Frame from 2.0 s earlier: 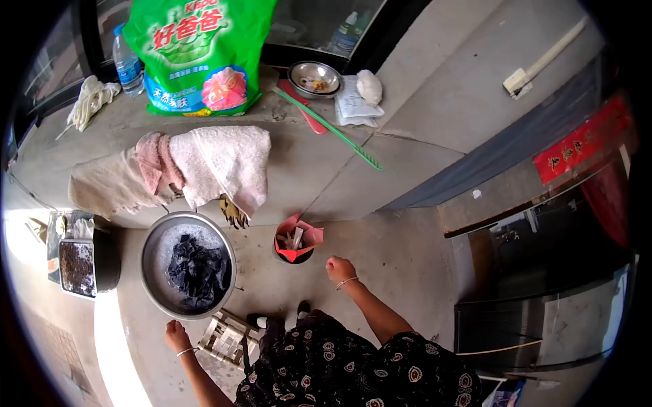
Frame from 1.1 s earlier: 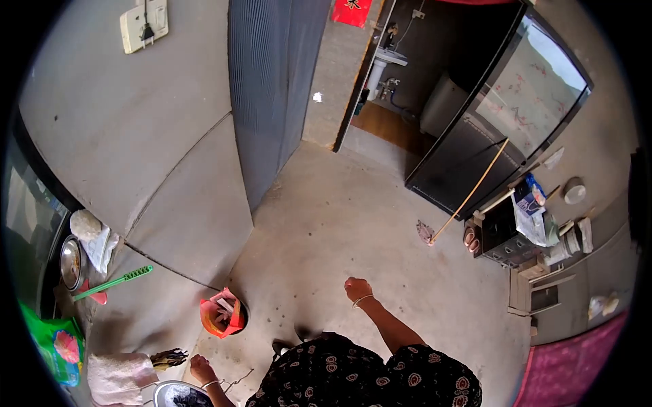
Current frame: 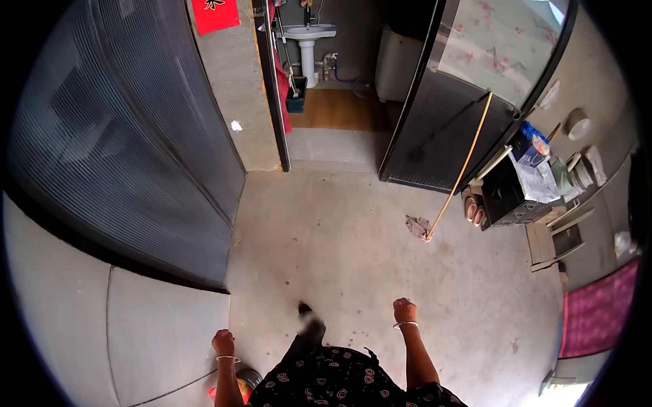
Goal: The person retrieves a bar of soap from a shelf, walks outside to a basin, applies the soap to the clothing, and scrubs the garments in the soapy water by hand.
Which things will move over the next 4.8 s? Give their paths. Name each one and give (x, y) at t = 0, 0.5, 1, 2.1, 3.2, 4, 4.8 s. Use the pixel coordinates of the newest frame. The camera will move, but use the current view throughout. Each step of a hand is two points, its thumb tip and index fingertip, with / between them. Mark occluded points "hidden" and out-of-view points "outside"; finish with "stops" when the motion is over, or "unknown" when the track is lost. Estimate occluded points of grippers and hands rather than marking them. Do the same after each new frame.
left hand: (229, 333)/(229, 331) (243, 239)/(243, 237) (269, 185)/(270, 185) (299, 94)/(298, 96) (290, 59)/(290, 61) stops
right hand: (395, 304)/(395, 305) (403, 263)/(402, 266) (402, 172)/(403, 174) (378, 98)/(379, 99) (290, 8)/(290, 7) (273, 5)/(274, 3) (275, 9)/(269, 6)

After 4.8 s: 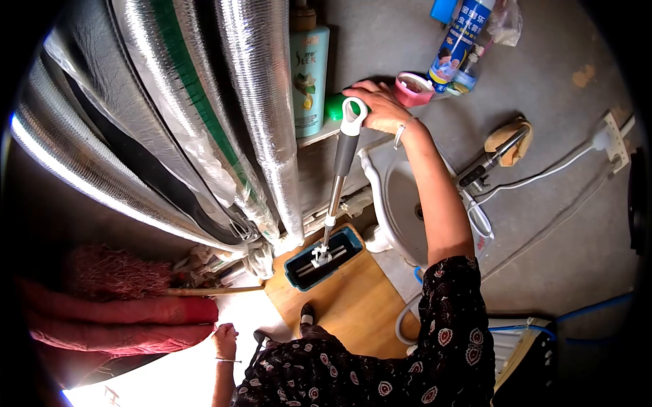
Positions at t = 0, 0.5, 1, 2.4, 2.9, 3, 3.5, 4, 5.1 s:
green bar of soap: (337, 106) (336, 111) (393, 122) outside hidden hidden hidden hidden hidden
left hand: (232, 328)/(233, 325) (233, 329)/(234, 325) (235, 340)/(237, 337) outside outside outside outside unknown
right hand: (358, 122)/(347, 93) (355, 124)/(348, 101) (387, 135)/(381, 125) outside unknown

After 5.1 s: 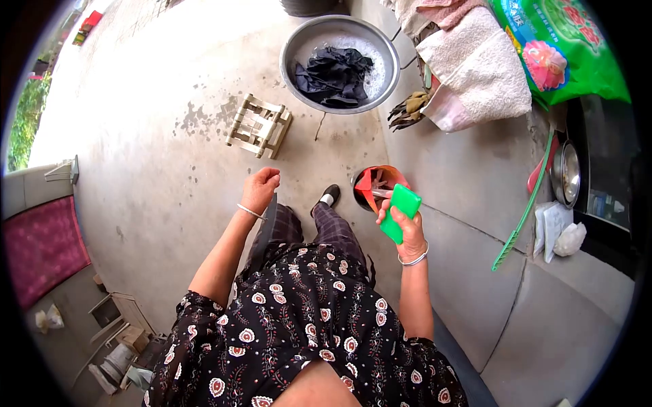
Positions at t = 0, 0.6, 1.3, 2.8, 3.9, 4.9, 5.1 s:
green bar of soap: (400, 213) (381, 145) (384, 124) (384, 60) (407, 66) (400, 86) (396, 81)
dark navy garment: (333, 76) (333, 76) (336, 64) (348, 22) (340, 46) (331, 55) (330, 57)
left hand: (277, 177)/(279, 174) (317, 94)/(318, 88) (326, 82)/(327, 79) (370, 45)/(374, 44) (320, 49)/(327, 40) (299, 86)/(300, 81) (297, 94)/(302, 91)
right hand: (394, 208)/(390, 194) (374, 139)/(375, 133) (376, 118)/(374, 118) (370, 61)/(377, 51) (400, 57)/(404, 58) (387, 79)/(397, 79) (382, 76)/(389, 76)

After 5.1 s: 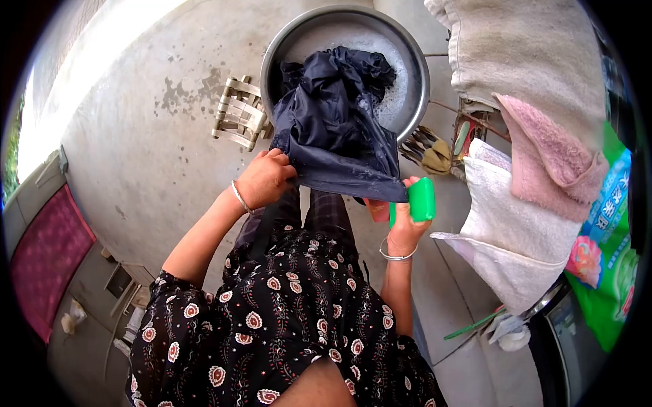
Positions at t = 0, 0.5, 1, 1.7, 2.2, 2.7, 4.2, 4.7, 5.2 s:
green bar of soap: (417, 201) (344, 222) (384, 167) (434, 124) (465, 199) (509, 238) (356, 140) (315, 128) (275, 125)
dark navy garment: (334, 120) (335, 115) (334, 111) (339, 105) (368, 143) (381, 160) (353, 72) (348, 74) (347, 81)
left hand: (288, 180)/(294, 174) (349, 155)/(358, 148) (322, 154)/(345, 143) (382, 146)/(392, 133) (359, 93)/(386, 88) (357, 86)/(367, 84) (309, 118)/(329, 91) (309, 97)/(328, 86) (295, 104)/(316, 90)
right hand: (401, 190)/(412, 179) (340, 213)/(345, 193) (369, 157)/(374, 150) (404, 122)/(417, 100) (428, 203)/(442, 172) (476, 235)/(496, 204) (329, 140)/(339, 120) (285, 138)/(322, 88) (254, 144)/(260, 106)

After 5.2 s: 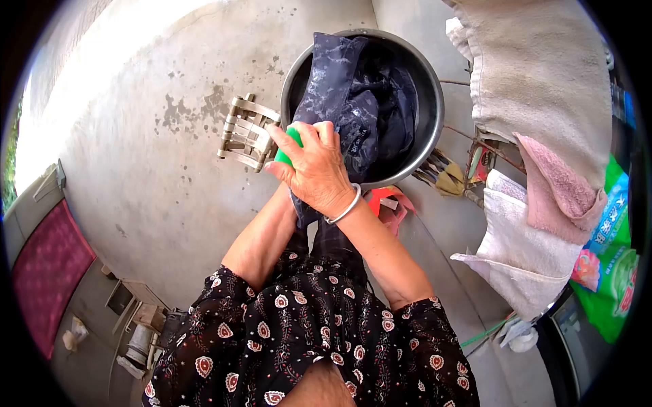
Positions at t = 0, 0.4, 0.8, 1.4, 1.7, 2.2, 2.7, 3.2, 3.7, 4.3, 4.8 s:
green bar of soap: (288, 148) (280, 157) (287, 156) (358, 100) (332, 155) (305, 192) (319, 95) (301, 112) (333, 94) (329, 115) (463, 292)
dark navy garment: (354, 102) (353, 105) (354, 109) (338, 126) (352, 110) (340, 122) (359, 105) (356, 108) (372, 117) (368, 126) (359, 132)
left hand: (305, 126)/(324, 111) (312, 127)/(328, 111) (318, 130)/(335, 115) (320, 133)/(339, 121) (317, 142)/(333, 138) (309, 125)/(326, 123) (314, 106)/(333, 98) (314, 108)/(333, 99) (311, 100)/(329, 93) (311, 96)/(331, 95) (326, 97)/(346, 105)
right hand: (268, 167)/(273, 128) (270, 172)/(271, 130) (274, 181)/(277, 136) (343, 106)/(361, 76) (324, 163)/(340, 132) (292, 208)/(302, 167) (305, 104)/(316, 75) (290, 128)/(294, 99) (322, 101)/(333, 79) (312, 128)/(337, 94) (444, 318)/(456, 262)

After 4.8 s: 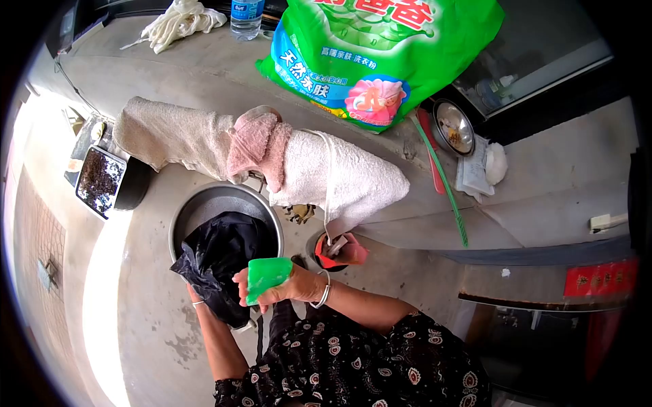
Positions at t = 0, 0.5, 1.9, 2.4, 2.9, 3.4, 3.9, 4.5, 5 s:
green bar of soap: (267, 278) (438, 171) hidden hidden hidden hidden hidden hidden hidden
dark navy garment: (224, 259) (230, 263) (207, 275) (207, 274) (191, 255) (198, 261) stops
left hand: (193, 267)/(204, 258) (195, 265)/(202, 253) (204, 282)/(209, 271) (193, 267)/(200, 263) (173, 251)/(185, 250) (179, 251)/(191, 254) (179, 253)/(190, 255) (183, 252)/(194, 256) (186, 250)/(196, 251)
right hand: (261, 302)/(235, 277) (429, 188)/(417, 176) (187, 243)/(192, 229) (189, 245)/(198, 258) (182, 261)/(184, 249) (178, 245)/(192, 246) (179, 274)/(191, 269) (181, 262)/(195, 259) (182, 245)/(195, 244)

